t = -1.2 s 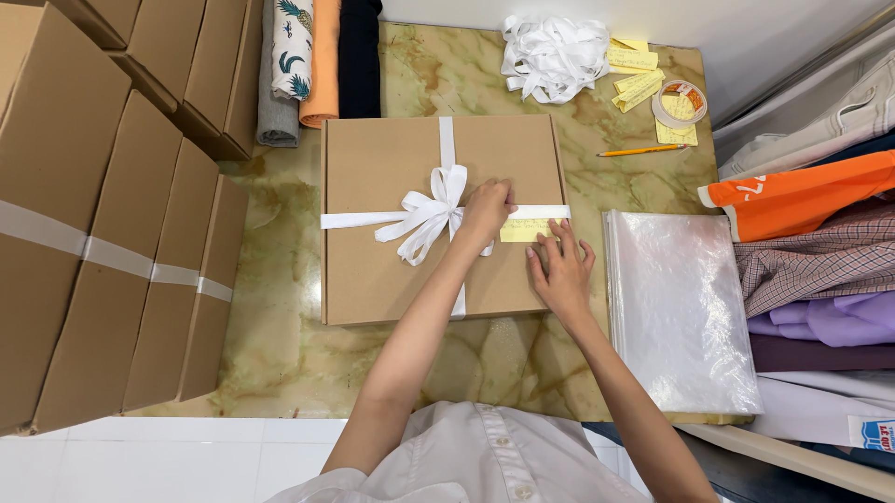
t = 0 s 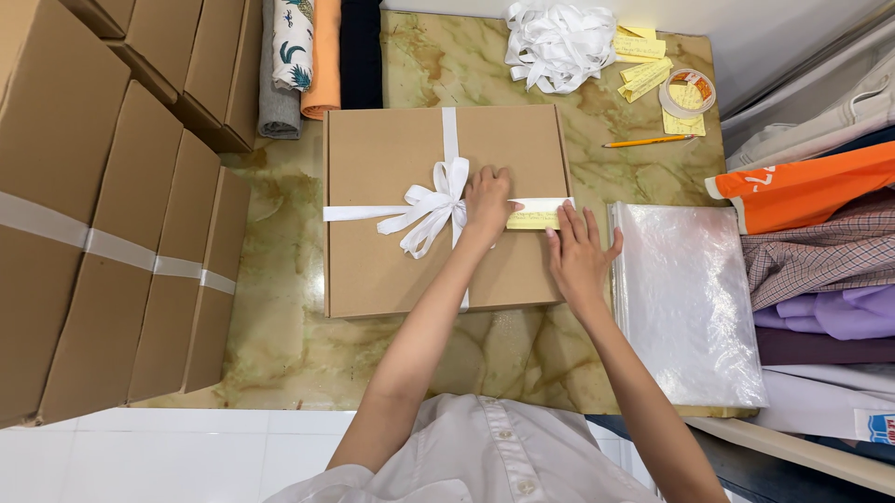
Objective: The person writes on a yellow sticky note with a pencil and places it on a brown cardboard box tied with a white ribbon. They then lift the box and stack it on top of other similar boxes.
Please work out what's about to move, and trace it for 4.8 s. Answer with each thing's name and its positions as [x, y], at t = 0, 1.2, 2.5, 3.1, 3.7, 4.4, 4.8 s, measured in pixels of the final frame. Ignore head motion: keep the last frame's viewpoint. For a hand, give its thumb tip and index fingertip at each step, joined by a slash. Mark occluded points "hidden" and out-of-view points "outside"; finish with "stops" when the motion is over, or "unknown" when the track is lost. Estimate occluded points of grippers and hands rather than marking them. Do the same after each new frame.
left hand: [519, 208]/[506, 185] [501, 200]/[497, 189] [523, 201]/[520, 185] [521, 200]/[526, 177] [507, 199]/[505, 196] [508, 198]/[498, 185] [472, 215]/[470, 208]
right hand: [550, 229]/[560, 210] [490, 224]/[504, 209] [540, 224]/[558, 212] [542, 225]/[558, 213] [542, 223]/[558, 212] [545, 225]/[560, 210] [580, 224]/[595, 214]

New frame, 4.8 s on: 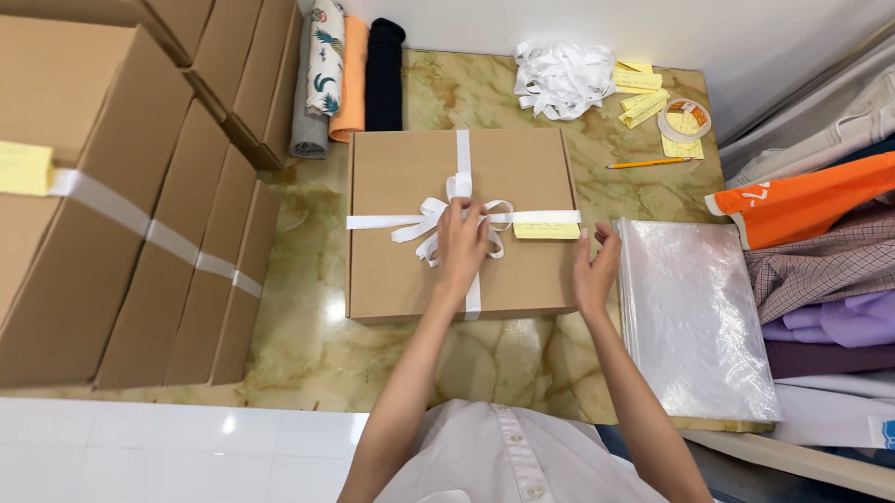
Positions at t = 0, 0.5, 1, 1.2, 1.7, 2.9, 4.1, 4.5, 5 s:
brown cardboard box with white ribbon and yellow note: [464, 221] [464, 224] [464, 229] [461, 231] [483, 230] outside outside outside outside
left hand: [484, 223]/[483, 217] [448, 243]/[443, 234] [385, 273]/[351, 264] [361, 271]/[343, 284] [352, 276]/[350, 267] outside unknown
right hand: [586, 233]/[600, 225] [577, 232]/[590, 229] [559, 268]/[583, 276] [560, 268]/[573, 279] [603, 311]/[591, 297] [207, 482]/[262, 328] outside outside outside/[17, 222]

